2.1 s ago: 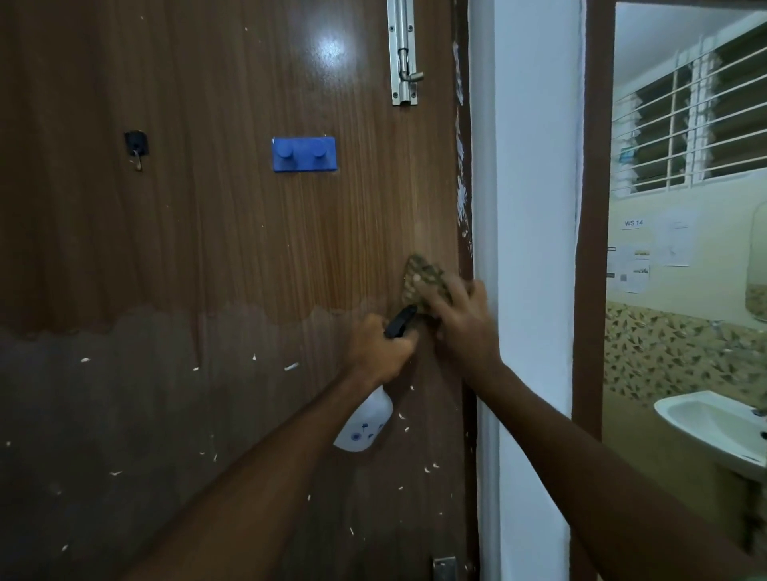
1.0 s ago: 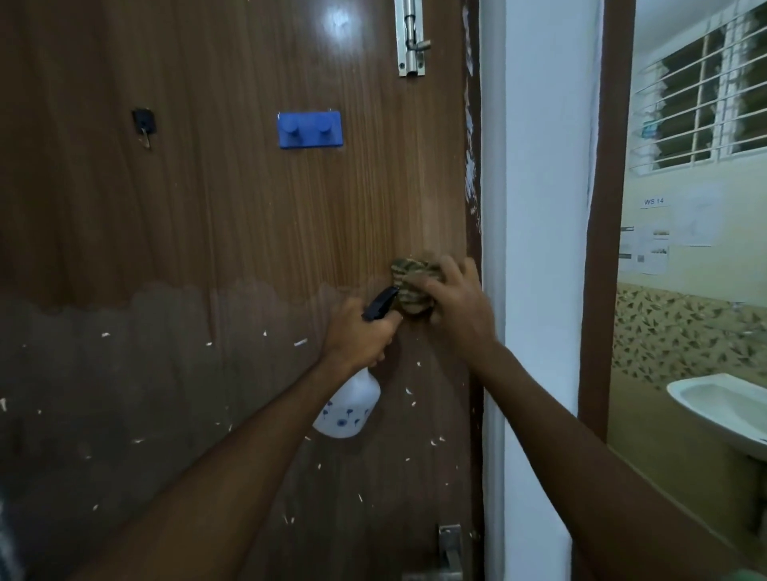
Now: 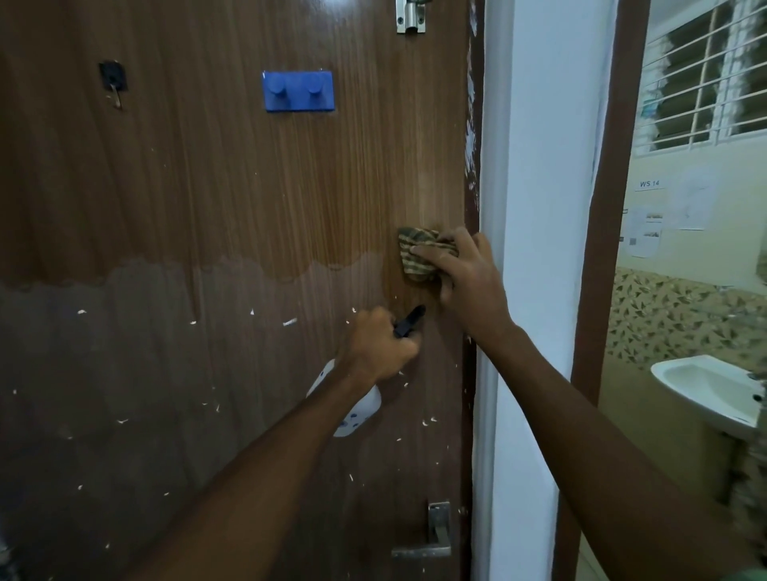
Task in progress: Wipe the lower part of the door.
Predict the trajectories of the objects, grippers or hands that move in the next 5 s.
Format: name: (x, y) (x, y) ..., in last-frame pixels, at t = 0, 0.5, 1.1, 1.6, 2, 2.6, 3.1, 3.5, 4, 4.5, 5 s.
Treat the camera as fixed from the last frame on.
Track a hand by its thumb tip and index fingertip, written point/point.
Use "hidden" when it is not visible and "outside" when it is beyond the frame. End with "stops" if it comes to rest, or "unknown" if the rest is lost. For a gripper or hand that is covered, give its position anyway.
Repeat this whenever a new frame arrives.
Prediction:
white spray bottle with black nozzle: (364, 400) (357, 385) (306, 383) (268, 387) (237, 390) (187, 399) (151, 403) (124, 407) (72, 418) (52, 412) (11, 418)
checkered cleaning cloth: (423, 254) (423, 261) (366, 271) (327, 284) (302, 257) (253, 304) (222, 295) (204, 247) (167, 245) (135, 307) (96, 280)
left hand: (412, 335)/(393, 349) (391, 310)/(371, 333) (340, 306)/(326, 332) (304, 311)/(292, 334) (274, 316)/(259, 338) (227, 322)/(208, 347) (195, 329)/(172, 353) (176, 330)/(146, 356) (137, 339)/(93, 367) (97, 325)/(85, 352) (53, 331)/(41, 359)
right hand: (441, 264)/(422, 246) (443, 274)/(424, 257) (382, 287)/(368, 251) (345, 296)/(327, 261) (323, 272)/(303, 237) (262, 313)/(248, 278) (234, 309)/(222, 275) (221, 262)/(204, 226) (191, 268)/(167, 228) (155, 325)/(123, 286) (119, 297)/(93, 258)

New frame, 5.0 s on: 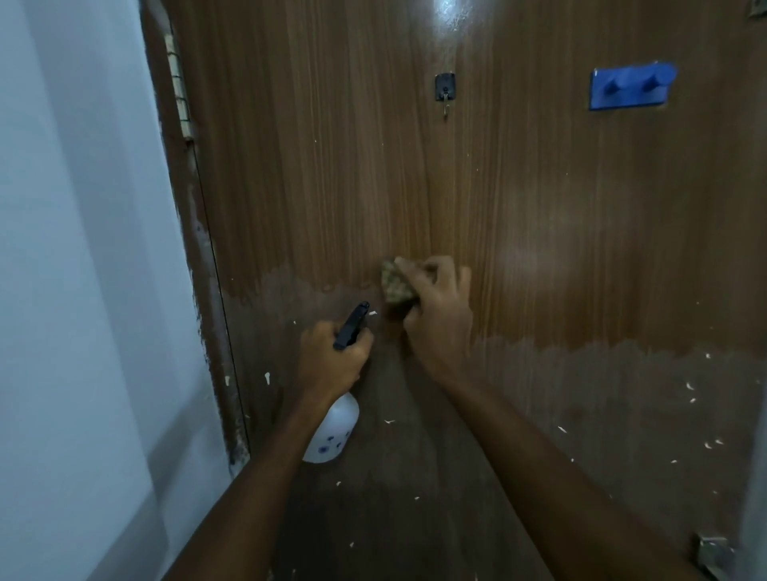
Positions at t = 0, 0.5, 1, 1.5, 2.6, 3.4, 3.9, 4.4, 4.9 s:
white spray bottle with black nozzle: (340, 413) (310, 425) (281, 438) (260, 450) (236, 451) (251, 507) (242, 504) (266, 495) (292, 496)
checkered cleaning cloth: (403, 283) (369, 261) (336, 284) (294, 307) (230, 294) (245, 347) (246, 359) (285, 369) (335, 384)
left hand: (362, 331)/(355, 358) (332, 341)/(324, 367) (304, 352)/(296, 376) (285, 362)/(279, 383) (226, 367)/(234, 388) (256, 411)/(258, 438) (236, 410)/(246, 433) (270, 410)/(277, 427) (302, 413)/(306, 433)
right hand: (419, 300)/(405, 261) (393, 282)/(380, 246) (357, 297)/(344, 265) (309, 324)/(296, 290) (256, 312)/(239, 280) (265, 366)/(251, 327) (265, 367)/(258, 337) (304, 368)/(296, 348) (342, 387)/(340, 364)

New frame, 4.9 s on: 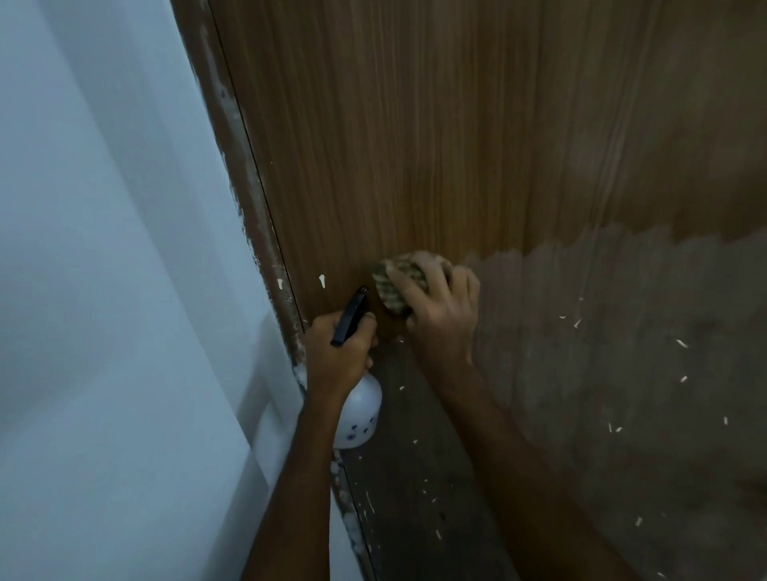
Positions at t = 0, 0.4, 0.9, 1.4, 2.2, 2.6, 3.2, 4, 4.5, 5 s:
white spray bottle with black nozzle: (361, 397) (399, 397) (451, 378) (503, 375) (594, 368) (652, 365) (719, 355) outside outside outside
checkered cleaning cloth: (399, 284) (442, 259) (510, 259) (569, 283) (689, 218) (740, 249) outside outside outside outside
left hand: (364, 316)/(370, 336) (407, 317)/(411, 339) (468, 291)/(468, 318) (524, 286)/(526, 314) (620, 276)/(619, 308) (679, 269)/(682, 303) (754, 255)/(751, 291) outside outside outside
right hand: (408, 288)/(405, 261) (469, 258)/(451, 235) (536, 262)/(521, 237) (595, 293)/(585, 258) (736, 234)/(712, 194) outside/(758, 227) outside outside outside outside

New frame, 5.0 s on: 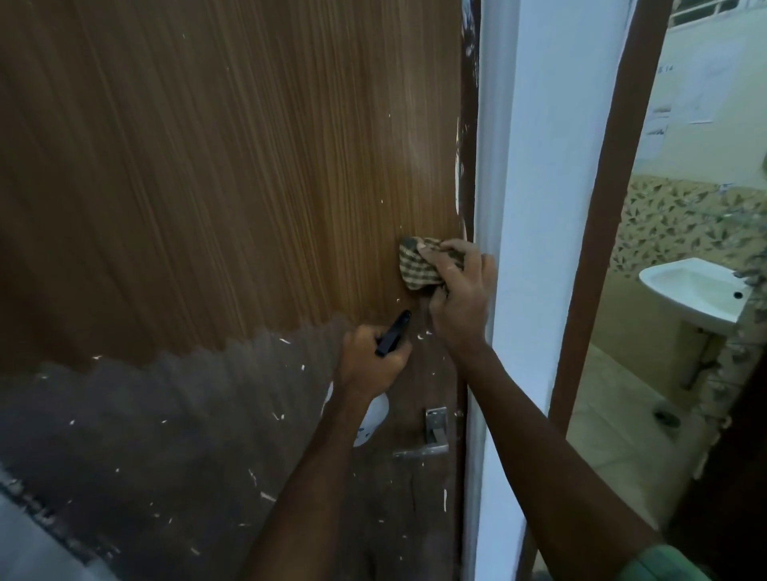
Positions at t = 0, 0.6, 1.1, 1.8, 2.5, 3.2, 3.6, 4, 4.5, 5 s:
white spray bottle with black nozzle: (373, 409) (360, 415) (358, 413) (321, 426) (275, 440) (223, 453) (200, 462) (180, 474) (138, 476) (110, 504)
checkered cleaning cloth: (423, 262) (409, 354) (417, 342) (360, 340) (322, 372) (271, 359) (247, 346) (226, 331) (200, 356) (175, 335)
left hand: (402, 342)/(385, 364) (382, 341)/(369, 368) (373, 339)/(363, 366) (331, 350)/(324, 376) (291, 358)/(284, 384) (239, 375)/(230, 404) (215, 380)/(208, 408) (202, 399)/(184, 426) (164, 393)/(152, 424) (154, 426)/(120, 452)
right hand: (453, 280)/(432, 246) (416, 351)/(417, 338) (432, 350)/(428, 325) (368, 339)/(364, 323) (324, 373)/(323, 356) (286, 361)/(273, 341) (268, 353)/(253, 333) (255, 341)/(231, 314) (221, 361)/(208, 344) (206, 357)/(178, 318)

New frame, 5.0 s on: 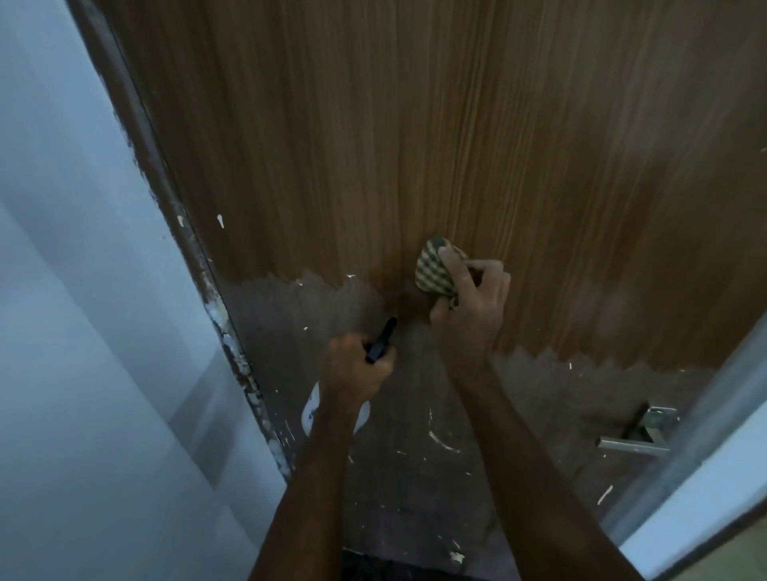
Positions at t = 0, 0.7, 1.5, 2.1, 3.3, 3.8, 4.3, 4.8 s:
white spray bottle with black nozzle: (358, 410) (304, 400) (258, 397) (240, 406) (217, 393) (220, 400) (237, 424) (232, 422)
checkered cleaning cloth: (437, 268) (360, 335) (311, 326) (290, 302) (223, 284) (215, 270) (234, 309) (251, 361)
left hand: (387, 350)/(371, 367) (325, 327)/(316, 355) (279, 326)/(274, 351) (263, 337)/(254, 356) (215, 317)/(218, 340) (212, 323)/(215, 353) (238, 357)/(239, 376) (229, 356)/(233, 374)
right hand: (460, 296)/(447, 252) (363, 346)/(357, 323) (321, 335)/(312, 305) (301, 311)/(295, 284) (228, 298)/(229, 266) (227, 281)/(220, 247) (250, 316)/(241, 290) (256, 376)/(244, 348)

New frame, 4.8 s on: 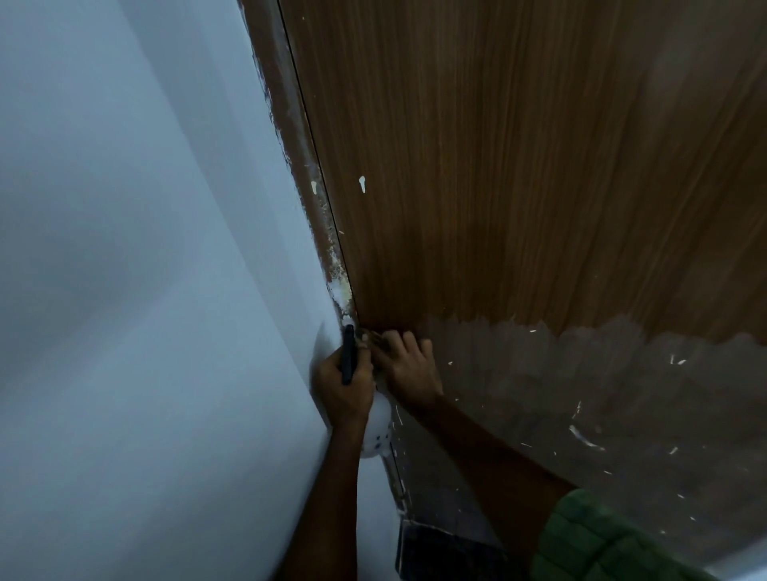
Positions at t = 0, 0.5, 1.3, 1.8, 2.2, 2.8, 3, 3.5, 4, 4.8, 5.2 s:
white spray bottle with black nozzle: (376, 414) (384, 404) (417, 401) (449, 398) (472, 413) (519, 417) (541, 411) (592, 422) (633, 432) (710, 453) (756, 467)
checkered cleaning cloth: (374, 346) (396, 354) (452, 345) (482, 366) (519, 354) (560, 376) (594, 344) (651, 344) (694, 339) outside outside
left hand: (364, 342)/(369, 361) (375, 332)/(380, 349) (421, 327)/(423, 346) (458, 328)/(459, 349) (488, 339)/(484, 359) (546, 341)/(535, 364) (569, 335)/(560, 356) (618, 339)/(601, 365) (650, 351)/(634, 378) (726, 369)/(706, 398) outside
right hand: (378, 362)/(367, 332) (397, 366)/(390, 346) (453, 361)/(457, 330) (483, 381)/(486, 354) (512, 366)/(526, 336) (556, 384)/(566, 364) (604, 347)/(606, 327) (658, 348)/(663, 326) (705, 341)/(709, 319) outside outside

